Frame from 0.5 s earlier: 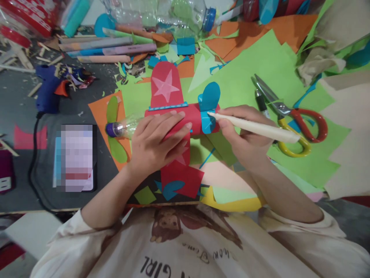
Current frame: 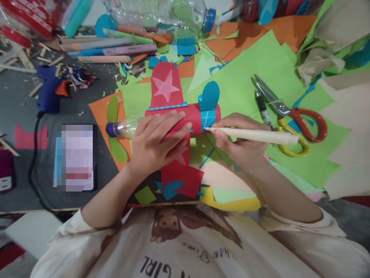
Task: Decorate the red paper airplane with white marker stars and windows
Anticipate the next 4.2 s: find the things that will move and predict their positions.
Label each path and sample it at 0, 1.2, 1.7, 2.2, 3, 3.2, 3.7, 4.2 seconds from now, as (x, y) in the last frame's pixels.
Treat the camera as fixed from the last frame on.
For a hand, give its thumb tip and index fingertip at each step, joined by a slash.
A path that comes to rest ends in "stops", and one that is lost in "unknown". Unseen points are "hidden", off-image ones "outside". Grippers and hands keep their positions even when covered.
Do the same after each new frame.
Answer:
white marker pen: (253, 135) (266, 126) (249, 131) (262, 132) (258, 124) (260, 124) stops
right hand: (210, 130)/(209, 137) (222, 123)/(220, 134) (213, 126)/(207, 128) (215, 128)/(217, 136) (222, 117)/(215, 121) (220, 119)/(217, 122) (217, 123)/(215, 125) (218, 122)/(214, 128)

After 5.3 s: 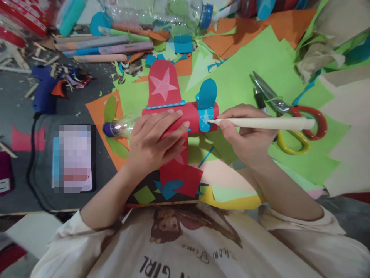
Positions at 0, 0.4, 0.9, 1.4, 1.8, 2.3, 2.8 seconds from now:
white marker pen: (261, 123) (258, 126) (257, 127) (255, 129) (255, 129) (258, 128) (265, 127)
right hand: (219, 118)/(215, 126) (214, 124)/(212, 128) (214, 124)/(212, 127) (212, 126)/(211, 132) (213, 125)/(210, 127) (214, 124)/(211, 128) (222, 119)/(219, 119)

